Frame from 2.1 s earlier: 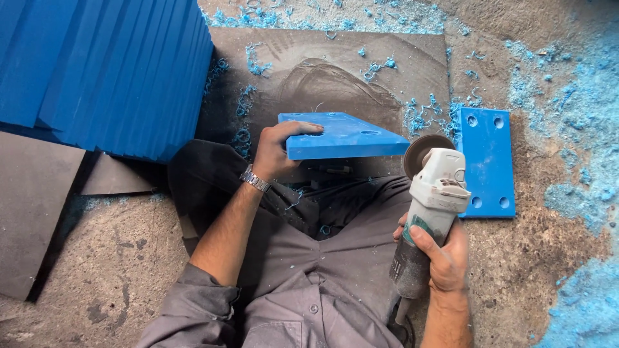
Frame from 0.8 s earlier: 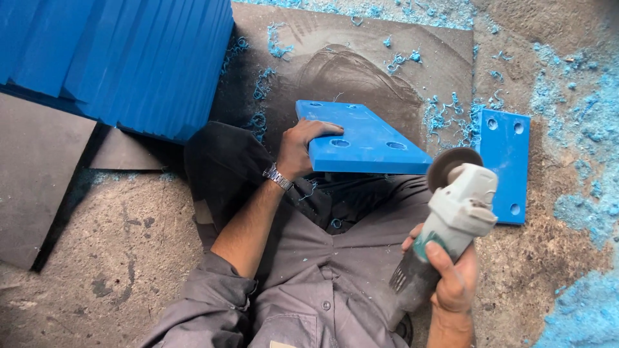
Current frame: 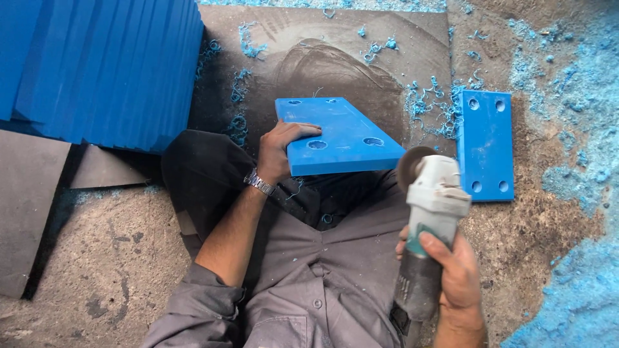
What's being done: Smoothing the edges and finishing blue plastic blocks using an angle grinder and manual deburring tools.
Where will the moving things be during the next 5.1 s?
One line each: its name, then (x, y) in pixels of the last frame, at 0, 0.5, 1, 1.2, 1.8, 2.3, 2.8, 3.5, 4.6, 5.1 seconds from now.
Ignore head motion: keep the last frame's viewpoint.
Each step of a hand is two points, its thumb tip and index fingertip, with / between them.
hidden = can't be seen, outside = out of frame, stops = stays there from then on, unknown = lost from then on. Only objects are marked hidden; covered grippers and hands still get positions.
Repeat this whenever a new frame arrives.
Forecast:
blue plastic block with four holes: (336, 135) (351, 110) (336, 123) (344, 121) (353, 125) (357, 128) (354, 131) (352, 131) (359, 127) (364, 129)
angle grinder: (429, 227) (488, 244) (463, 241) (461, 222) (450, 195) (451, 173) (441, 171) (397, 172) (314, 164) (344, 171)
left hand: (318, 151)/(318, 131) (332, 121)/(344, 99) (382, 132)/(392, 121) (365, 131)/(365, 112) (304, 128)/(288, 112) (307, 138)/(300, 119) (305, 140)/(300, 126) (304, 139)/(299, 124) (301, 136)/(294, 118) (301, 139)/(298, 122)
right hand: (421, 240)/(414, 220) (492, 248)/(484, 229) (459, 241)/(456, 224) (452, 234)/(451, 215) (440, 196)/(446, 184) (440, 175)/(444, 167) (429, 172)/(434, 165) (383, 174)/(390, 166) (300, 175)/(315, 154) (334, 182)/(338, 166)

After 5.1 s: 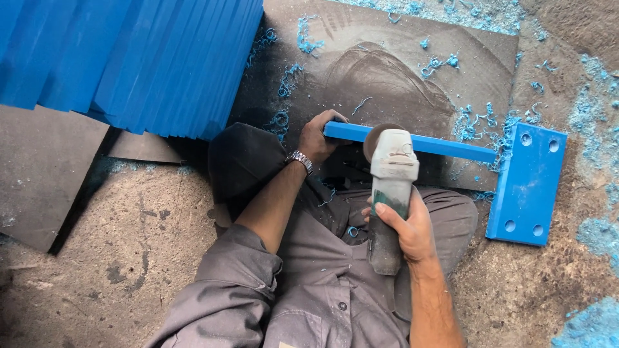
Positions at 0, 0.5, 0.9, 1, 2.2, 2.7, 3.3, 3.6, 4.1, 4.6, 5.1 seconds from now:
blue plastic block with four holes: (414, 144) (411, 144) (410, 150) (409, 148) (445, 150) (430, 151) (428, 148) (426, 148) (429, 143) (427, 146) (434, 145)
angle grinder: (391, 193) (355, 184) (502, 213) (517, 218) (471, 235) (476, 223) (474, 215) (469, 217) (405, 200) (487, 222) (403, 201)
left hand: (343, 141)/(344, 123) (348, 141)/(343, 123) (352, 148)/(349, 129) (351, 147)/(348, 129) (425, 155)/(429, 125) (408, 166)/(404, 138) (401, 162)/(403, 137) (400, 161)/(402, 136) (402, 155)/(403, 134) stops
right hand: (378, 205)/(383, 185) (359, 188)/(359, 181) (520, 214)/(502, 208) (540, 218)/(518, 213) (486, 266)/(482, 248) (490, 252)/(490, 237) (482, 240)/(486, 227) (474, 243)/(477, 232) (407, 236)/(435, 207) (497, 247)/(496, 230) (397, 239)/(415, 214)

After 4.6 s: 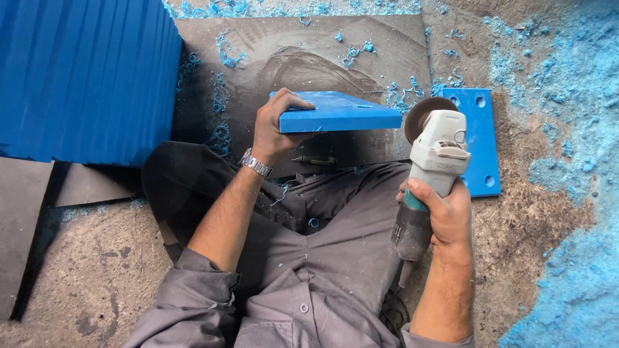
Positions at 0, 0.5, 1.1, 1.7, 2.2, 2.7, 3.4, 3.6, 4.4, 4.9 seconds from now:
blue plastic block with four holes: (337, 112) (333, 109) (323, 113) (333, 120) (365, 121) (364, 137) (306, 101) (285, 105) (327, 120) (311, 108)
angle grinder: (429, 176) (345, 177) (417, 187) (354, 217) (497, 244) (444, 256) (454, 241) (439, 251) stops
small hand deburring tool: (314, 160) (314, 160) (314, 160) (314, 160) (314, 160) (314, 160) (314, 160) (314, 160) (329, 170) (309, 144)
left hand: (320, 131)/(310, 108) (321, 128)/(313, 107) (319, 134)/(312, 114) (316, 154)/(312, 135) (313, 146)/(310, 132) (304, 176)/(284, 152) (258, 126)/(211, 117) (249, 133)/(194, 115) (292, 135)/(267, 108) (307, 166)/(281, 123)
right hand: (414, 180)/(416, 169) (325, 197)/(341, 174) (403, 193)/(401, 182) (344, 228)/(344, 207) (500, 259)/(491, 233) (420, 268)/(458, 260) (439, 221)/(448, 221) (359, 171)/(364, 165) (327, 179)/(323, 165) (306, 149)/(304, 136)

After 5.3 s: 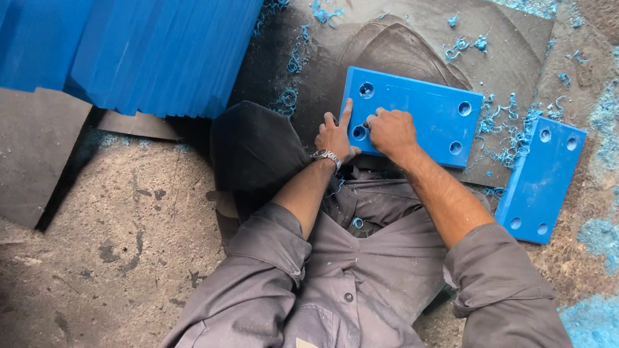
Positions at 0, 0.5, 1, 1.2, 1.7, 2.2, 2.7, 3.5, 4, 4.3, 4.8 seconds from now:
small hand deburring tool: (368, 124) (365, 148) (364, 130) (393, 107) (362, 79) (369, 104) (365, 94) (440, 158) (417, 149) (427, 140) (414, 148)
left hand: (357, 156)/(349, 100) (358, 156)/(348, 101) (358, 155)/(349, 100) (360, 155)/(351, 100) (358, 144)/(359, 108) (351, 145)/(357, 114) (351, 144)/(357, 112) (352, 153)/(343, 131) (359, 158)/(384, 129) (363, 162)/(384, 130) (355, 152)/(385, 130)
right hand: (373, 127)/(373, 127) (364, 149)/(373, 153) (370, 127)/(375, 124) (387, 111)/(397, 110) (370, 79)/(368, 77) (369, 106)/(379, 110) (373, 85)/(377, 82) (445, 159)/(440, 165) (420, 154)/(424, 150) (424, 142)/(433, 142) (409, 155)/(417, 160)

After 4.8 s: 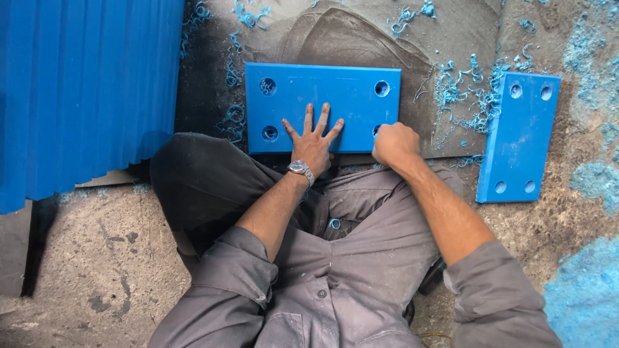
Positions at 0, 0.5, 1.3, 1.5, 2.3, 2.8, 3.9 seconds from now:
blue plastic block with four holes: (322, 108) (322, 108) (322, 108) (322, 108) (322, 108) (328, 119) (318, 130)
small hand deburring tool: (378, 134) (404, 118) (394, 85) (390, 101) (421, 107) (392, 84) (380, 133)
left hand: (319, 151)/(344, 123) (334, 157)/(345, 123) (331, 161)/(342, 120) (333, 161)/(343, 119) (334, 166)/(346, 120) (289, 142)/(289, 130) (267, 94)/(266, 87)
right hand: (374, 143)/(385, 146) (396, 129)/(408, 123) (391, 89)/(401, 86) (388, 102)/(398, 107) (413, 106)/(424, 107) (381, 88)/(390, 80) (374, 139)/(383, 139)

